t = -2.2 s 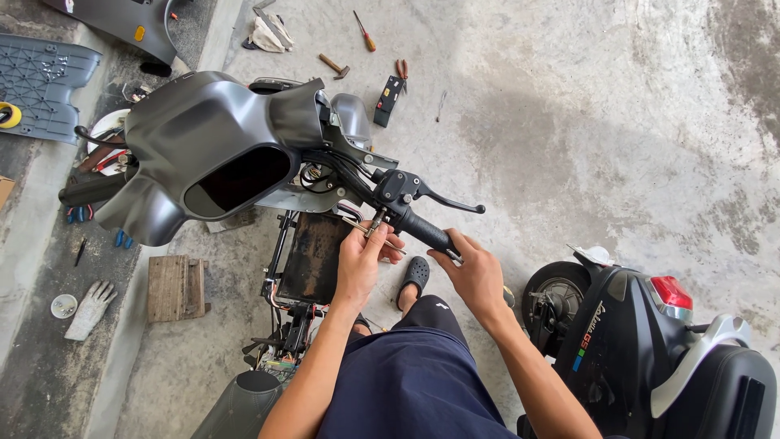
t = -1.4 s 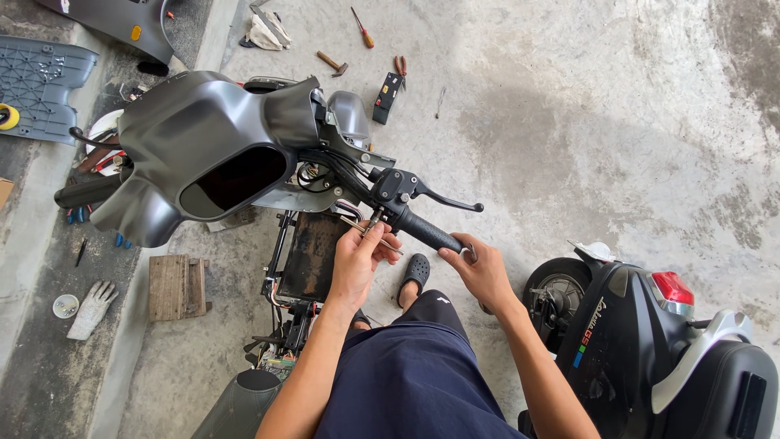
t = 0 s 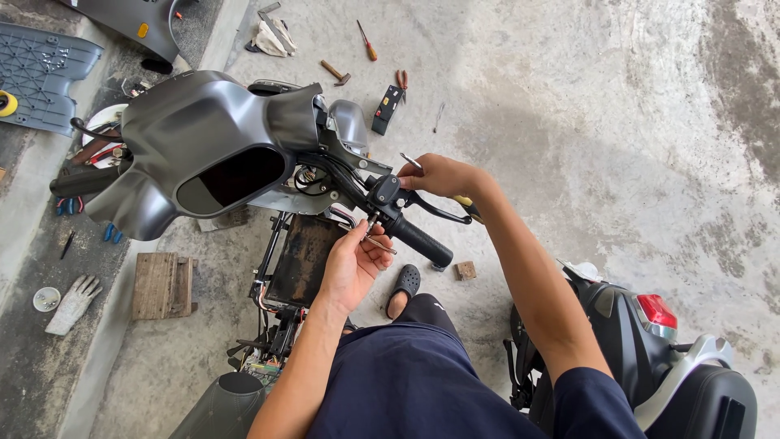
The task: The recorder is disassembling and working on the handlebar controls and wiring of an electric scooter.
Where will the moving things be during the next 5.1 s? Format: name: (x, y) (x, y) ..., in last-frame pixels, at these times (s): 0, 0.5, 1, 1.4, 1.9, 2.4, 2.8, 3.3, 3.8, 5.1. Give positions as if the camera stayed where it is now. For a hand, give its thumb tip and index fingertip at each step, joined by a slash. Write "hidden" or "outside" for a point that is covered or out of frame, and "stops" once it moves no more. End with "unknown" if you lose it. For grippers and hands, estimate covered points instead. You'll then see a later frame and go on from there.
metal T-handle socket wrench: (369, 233) (372, 234) (369, 230) (372, 230) (373, 233) (375, 236) (380, 226) (380, 229) (380, 223) (403, 252)
screwdriver with yellow and black handle: (444, 184) (504, 282) (455, 248) (462, 259) (458, 286) (457, 283) (473, 275) (472, 257) (473, 240) (479, 247)
scooter handlebar with grey cowl: (244, 163) (244, 165) (237, 168) (241, 169) (244, 165) (254, 169) (271, 158) (276, 143) (335, 189) (335, 206)
left hand: (359, 222)/(377, 232) (368, 222)/(382, 232) (364, 219)/(380, 228) (367, 219)/(381, 229) (367, 219)/(382, 230) (370, 221)/(386, 232) (376, 212)/(392, 223) (376, 208)/(365, 207) (380, 226)/(374, 223) (409, 241)/(406, 239)
right hand: (401, 183)/(400, 182) (413, 252)/(424, 239) (433, 246)/(444, 229) (437, 252)/(442, 242) (450, 252)/(445, 243) (436, 257)/(441, 246) (459, 250)/(461, 235) (438, 272)/(447, 223) (437, 265)/(457, 208) (450, 263)/(476, 246)

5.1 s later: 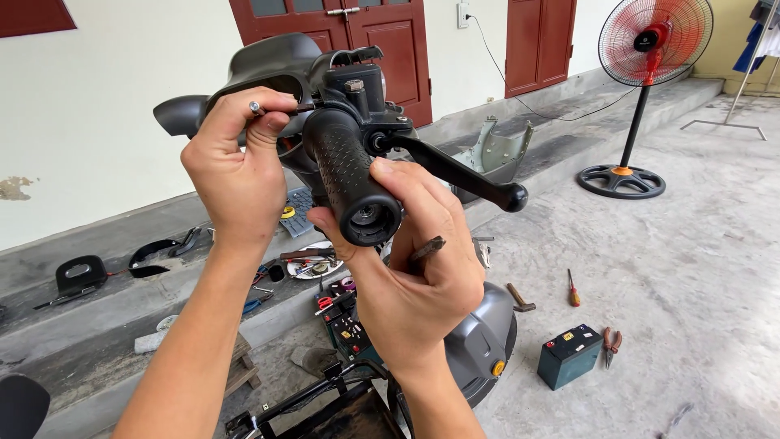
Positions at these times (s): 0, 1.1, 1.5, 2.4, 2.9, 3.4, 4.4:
screwdriver with yellow and black handle: (422, 255) (413, 236) (407, 240) (401, 249) (394, 251) (373, 263) (365, 215)
scooter handlebar with grey cowl: (286, 98) (274, 95) (273, 93) (260, 98) (251, 95) stops
left hand: (284, 97)/(285, 98) (281, 110)/(279, 107) (277, 108)/(274, 105) (261, 111)/(261, 107) (259, 110)/(260, 103) stops
right hand: (320, 215)/(383, 169) (332, 220)/(365, 171) (324, 220)/(361, 178) (308, 237)/(366, 191) (304, 221)/(354, 193) (305, 233)/(321, 182) (308, 226)/(353, 198)

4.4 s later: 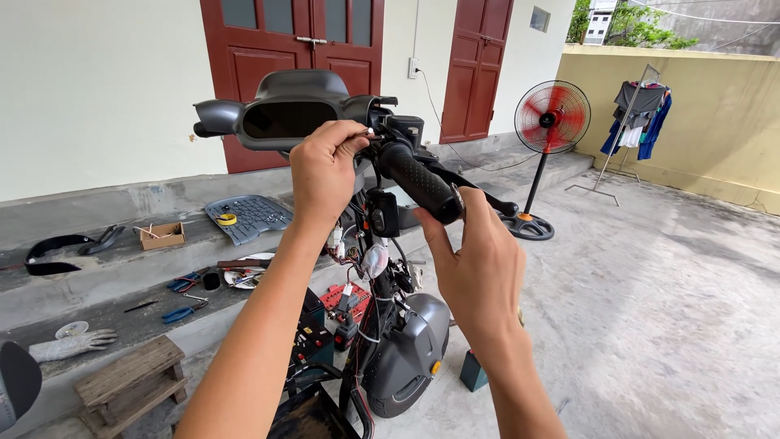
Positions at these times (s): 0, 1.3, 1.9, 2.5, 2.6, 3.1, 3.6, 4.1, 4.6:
metal T-handle socket wrench: (369, 132) (337, 58) (294, 105) (319, 132) (312, 131) (323, 109) (334, 104) (332, 97) (328, 100)
screwdriver with yellow and black handle: (463, 207) (449, 206) (330, 157) (391, 116) (430, 79) (416, 64) (416, 65) (422, 83) (422, 83)
scooter handlebar with grey cowl: (305, 118) (293, 85) (277, 96) (286, 90) (286, 90) (298, 90) (294, 90) (296, 99) (298, 99)
black brake lever with reservoir: (407, 137) (407, 137) (407, 137) (407, 137) (407, 137) (392, 128) (397, 129) (404, 142) (407, 143)
left hand: (366, 134)/(363, 127) (346, 59)/(340, 41) (301, 101)/(304, 108) (320, 137)/(317, 126) (316, 134)/(315, 126) (326, 102)/(330, 116) (333, 105)/(337, 102) (332, 103)/(337, 90) (329, 109)/(340, 90)
right hand: (422, 212)/(454, 197) (439, 173)/(449, 208) (329, 149)/(357, 167) (396, 114)/(410, 130) (424, 82)/(438, 99) (365, 67)/(399, 84) (364, 72)/(399, 83) (372, 89)/(407, 101) (372, 94)/(407, 101)

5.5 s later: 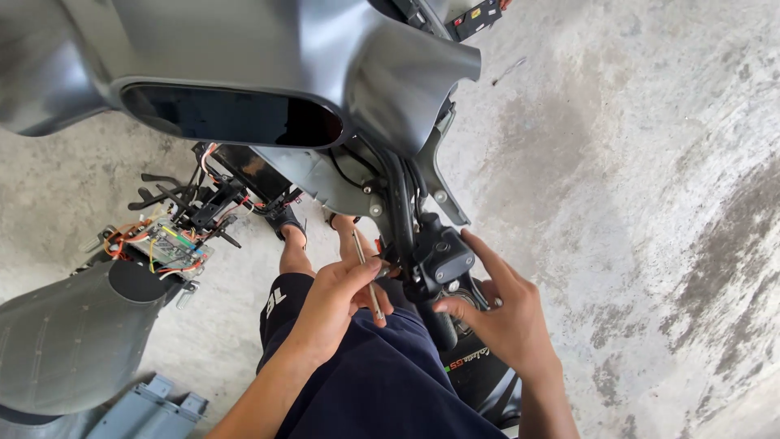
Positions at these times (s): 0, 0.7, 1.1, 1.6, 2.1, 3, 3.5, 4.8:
metal T-handle socket wrench: (369, 274) (385, 315) (369, 347) (380, 362) (369, 271) (355, 238) (385, 260) (388, 260)
screwdriver with yellow and black handle: (491, 299) (501, 251) (474, 246) (475, 244) (507, 254) (466, 287) (472, 276) (467, 284)
scooter handlebar with grey cowl: (244, 73) (298, 186) (315, 232) (336, 235) (320, 72) (374, 64) (358, 62) (324, 57)
black brake lever with reservoir: (446, 257) (449, 272) (435, 296) (441, 279) (439, 246) (424, 229) (430, 217) (432, 219)
left hand: (371, 261)/(388, 275) (374, 322)/(380, 297) (382, 335)/(377, 321) (366, 332)/(361, 326) (373, 280)/(364, 260) (354, 248)/(352, 252) (385, 265)/(375, 246) (380, 249)/(378, 296)
right hand: (434, 310)/(470, 232) (477, 290)/(445, 249) (454, 302)/(453, 284) (455, 288)/(444, 269) (455, 256)/(459, 222) (439, 253)/(480, 222) (421, 252)/(466, 225) (413, 257)/(475, 209)

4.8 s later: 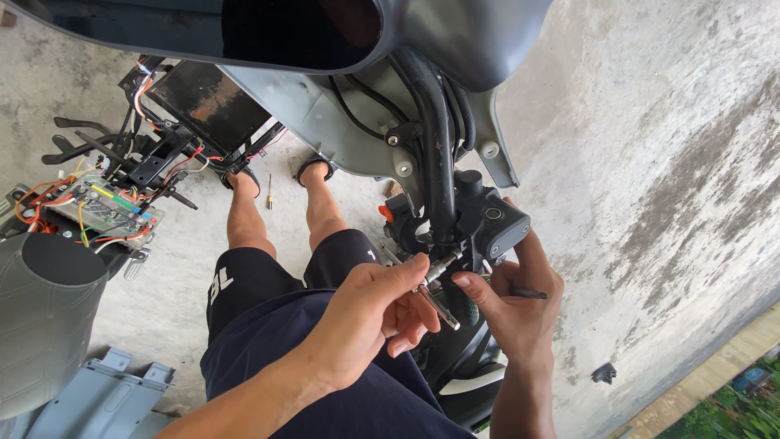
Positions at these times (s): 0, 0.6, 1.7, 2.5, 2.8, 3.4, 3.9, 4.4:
metal T-handle socket wrench: (429, 280) (450, 280) (424, 286) (472, 313) (475, 325) (487, 327) (441, 295) (430, 279)
scooter handlebar with grey cowl: (317, 30) outside outside outside outside outside outside outside
left hand: (420, 268)/(422, 326) (451, 294)/(445, 276) (403, 271)/(404, 266) (493, 332)/(455, 302) (486, 345)/(434, 309) (528, 366)/(463, 296) (448, 287)/(422, 266) (409, 271)/(424, 288)
right hand: (451, 270)/(509, 204) (451, 286)/(519, 214) (460, 300)/(520, 219) (462, 303)/(519, 217) (461, 302)/(514, 218) (457, 302)/(517, 217) (460, 305)/(513, 219) (454, 302)/(508, 219)

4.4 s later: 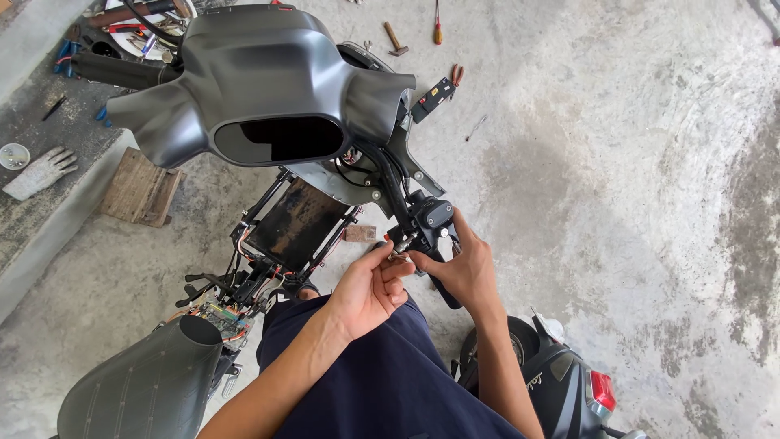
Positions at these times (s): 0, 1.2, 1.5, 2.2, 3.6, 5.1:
metal T-handle socket wrench: (400, 248) (379, 243) (386, 247) (390, 250) (383, 245) (166, 397)
screwdriver with yellow and black handle: (456, 246) (455, 248) (455, 249) (457, 247) (454, 252) (494, 265)
scooter handlebar with grey cowl: (279, 110) (280, 111) (283, 113) (286, 113) (278, 117) (345, 88)
black brake lever with reservoir: (435, 216) (437, 214) (438, 215) (439, 214) (435, 216) (474, 209)
left hand: (387, 244)/(395, 252) (387, 246)/(387, 244) (388, 250)/(383, 239) (388, 237)/(399, 255) (414, 243)/(407, 230) (194, 392)/(164, 392)
right hand: (411, 256)/(442, 205) (410, 255)/(447, 209) (412, 254)/(447, 209) (413, 252)/(449, 205) (412, 254)/(445, 207) (449, 245)/(464, 205)

